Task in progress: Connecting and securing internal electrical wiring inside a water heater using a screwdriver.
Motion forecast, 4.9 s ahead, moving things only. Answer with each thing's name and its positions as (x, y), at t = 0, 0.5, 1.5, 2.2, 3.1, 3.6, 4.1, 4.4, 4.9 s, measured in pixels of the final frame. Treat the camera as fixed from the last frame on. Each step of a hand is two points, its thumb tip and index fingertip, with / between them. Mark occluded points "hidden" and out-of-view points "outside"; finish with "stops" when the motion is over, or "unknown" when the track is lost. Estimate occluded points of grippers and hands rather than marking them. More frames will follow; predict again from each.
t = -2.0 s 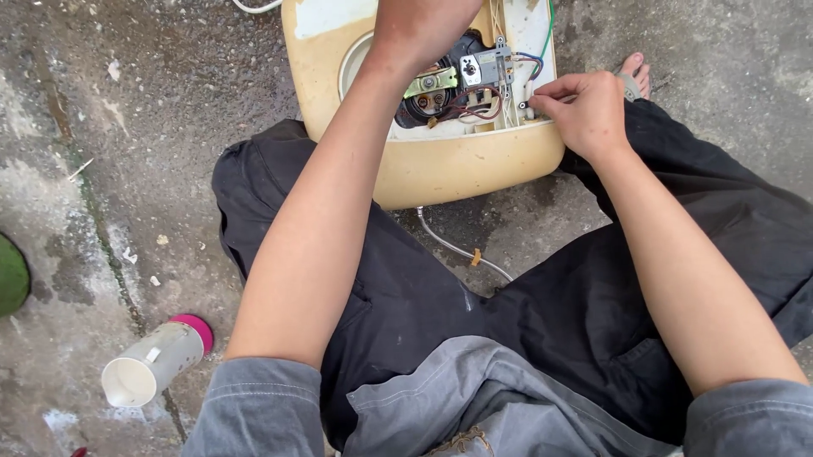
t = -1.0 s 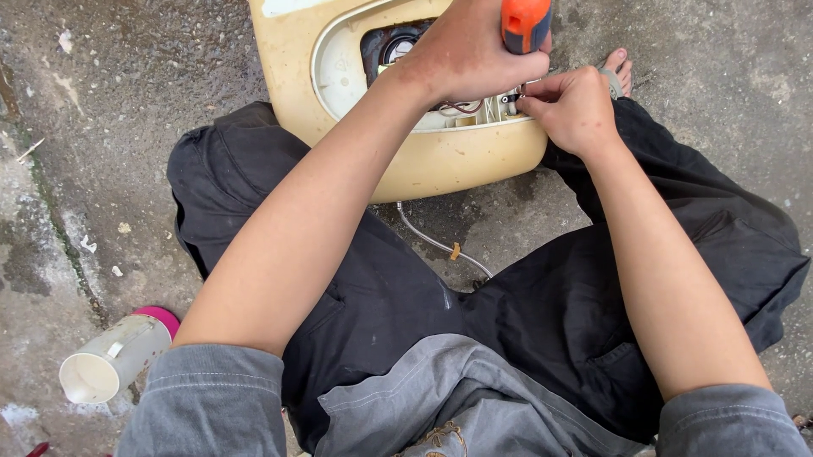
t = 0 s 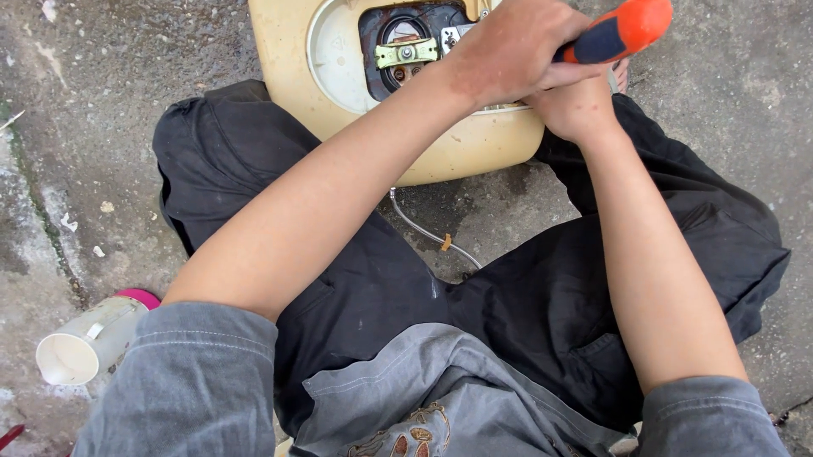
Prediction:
orange and blue screwdriver: (597, 43) (580, 55) (593, 51) (613, 48) (607, 45) (594, 60) (593, 50) (570, 58) (584, 56)
left hand: (599, 64)/(582, 44) (551, 80)/(549, 64) (584, 79)/(604, 43) (598, 111)/(623, 18) (586, 96)/(610, 15) (583, 101)/(594, 45) (581, 92)/(600, 32) (569, 95)/(611, 9) (592, 107)/(592, 65)
right hand: (531, 90)/(536, 74) (610, 85)/outside (633, 52)/outside (573, 59)/(610, 26) (560, 43)/(604, 17) (553, 60)/(619, 32) (552, 39)/(620, 42) (576, 62)/(597, 30) (553, 55)/(598, 35)

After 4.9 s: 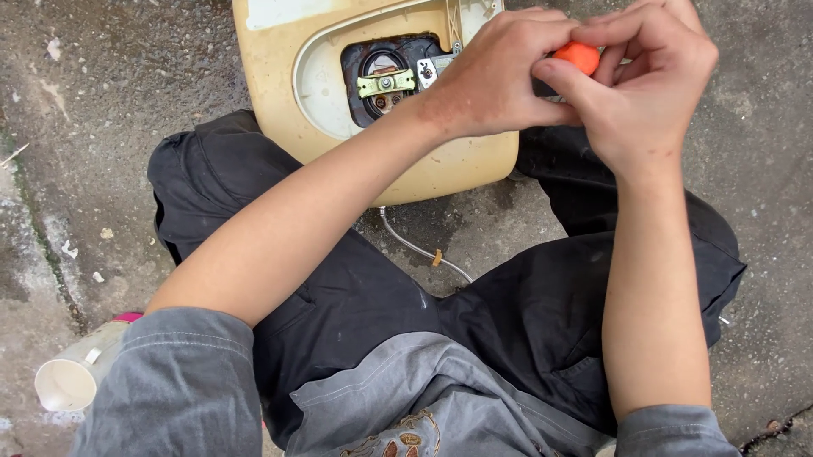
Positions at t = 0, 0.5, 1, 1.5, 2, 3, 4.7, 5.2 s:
orange and blue screwdriver: (569, 63) (578, 77) (575, 82) (585, 80) (575, 78) (561, 83) (414, 66) (354, 88)
left hand: (579, 113)/(577, 73) (586, 117)/(600, 58) (577, 126)/(597, 62) (587, 118)/(592, 66) (590, 118)/(604, 48) (548, 110)/(566, 79) (436, 72)/(450, 69) unknown
right hand: (540, 63)/(582, 43) (555, 75)/(601, 44) (540, 91)/(595, 76) (548, 75)/(603, 67) (566, 95)/(612, 69) (552, 104)/(574, 53) (613, 355)/(610, 349) (568, 348)/(570, 343)

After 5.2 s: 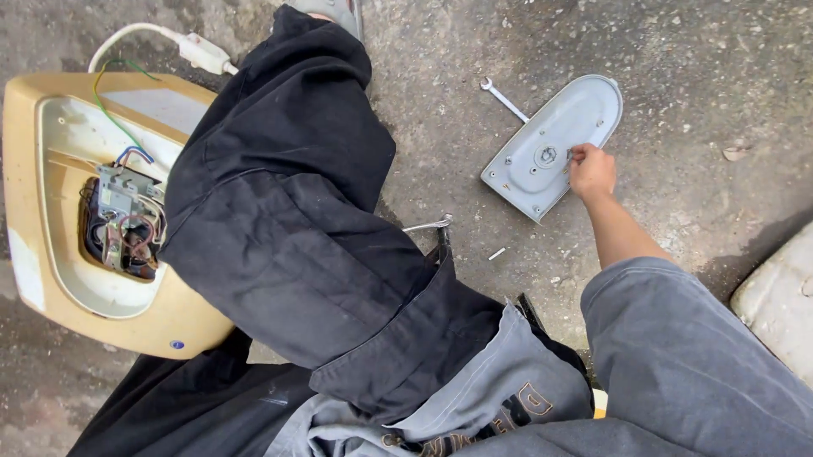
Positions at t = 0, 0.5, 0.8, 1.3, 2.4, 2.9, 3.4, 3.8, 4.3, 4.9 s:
right hand: (577, 164)/(575, 154) (566, 164)/(566, 157) (578, 96)/(585, 108) (329, 54)/(332, 43) outside/(2, 327) (514, 81)/(519, 83) (568, 181)/(569, 180) (561, 171)/(565, 165) (573, 108)/(576, 85) outside

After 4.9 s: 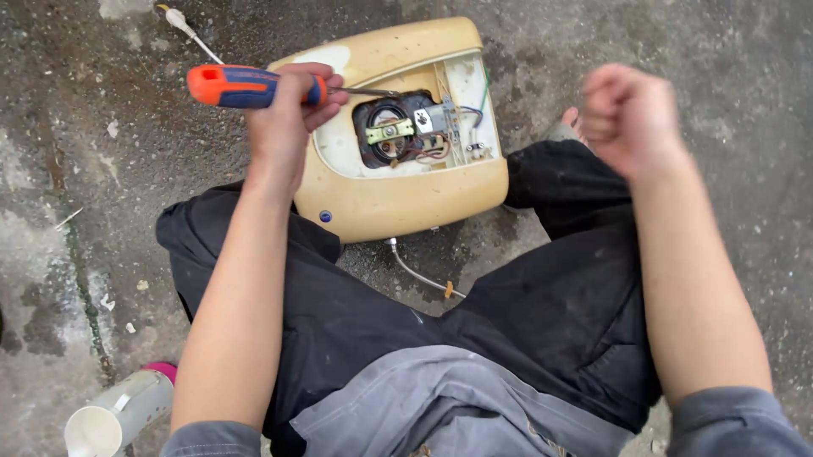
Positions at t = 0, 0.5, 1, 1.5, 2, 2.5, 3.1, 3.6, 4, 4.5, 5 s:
left hand: (305, 82)/(324, 70) (318, 86)/(340, 76) (319, 83)/(342, 72) (321, 83)/(343, 72) (323, 81)/(344, 71) (315, 81)/(336, 70) (318, 83)/(338, 71) (320, 86)/(341, 73) (318, 83)/(336, 71) (311, 83)/(328, 74) (318, 86)/(335, 78)
right hand: (615, 92)/(608, 87) (476, 112)/(483, 122) (468, 111)/(475, 123) (478, 119)/(480, 122) (463, 121)/(466, 119) (458, 115)/(454, 113) (457, 114)/(454, 119) (461, 119)/(456, 117) (455, 111)/(448, 109) (483, 113)/(455, 88) (457, 109)/(456, 97)

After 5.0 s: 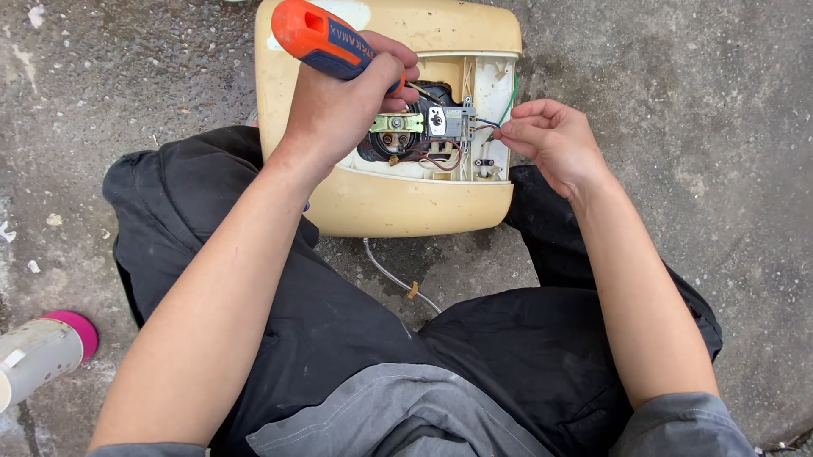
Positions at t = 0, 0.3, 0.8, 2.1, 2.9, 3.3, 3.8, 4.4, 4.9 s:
orange and blue screwdriver: (346, 53) (348, 53) (358, 53) (367, 79) (368, 80) (368, 76) (364, 71) (393, 84) (480, 93)
left hand: (393, 67)/(412, 62) (398, 68)/(417, 63) (408, 68)/(426, 64) (410, 91)/(431, 81) (411, 93)/(431, 84) (412, 91)/(432, 83) (415, 86)/(432, 79) (438, 99)/(453, 94) (504, 107)/(499, 112)
right hand: (511, 127)/(514, 114) (510, 135)/(507, 121) (509, 139)/(508, 122) (516, 136)/(515, 130) (504, 131)/(505, 123) (494, 146)/(490, 133) (494, 147)/(487, 133) (493, 137)/(495, 128) (497, 132)/(496, 126)

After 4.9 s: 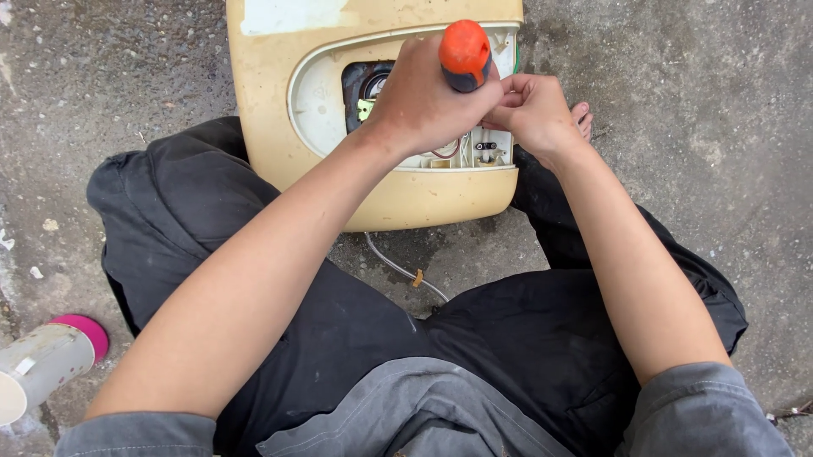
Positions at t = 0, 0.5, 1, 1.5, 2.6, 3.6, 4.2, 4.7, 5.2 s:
orange and blue screwdriver: (466, 69) (464, 65) (508, 67) (541, 71) (563, 60) (551, 72) (557, 83) (549, 83) (552, 87)
left hand: (492, 81)/(488, 87) (489, 83)/(481, 90) (503, 92)/(488, 91) (521, 104)/(516, 82) (445, 97)/(456, 97) (542, 104)/(574, 32) (565, 113)/(592, 55) (544, 110)/(581, 58) (582, 102)/(575, 58)
right hand: (487, 111)/(486, 104) (486, 112)/(484, 104) (511, 96)/(504, 85) (529, 100)/(533, 44) (602, 80)/(588, 46) (570, 90)/(589, 23) (557, 98)/(590, 46) (575, 95)/(555, 90) (526, 134)/(522, 137)

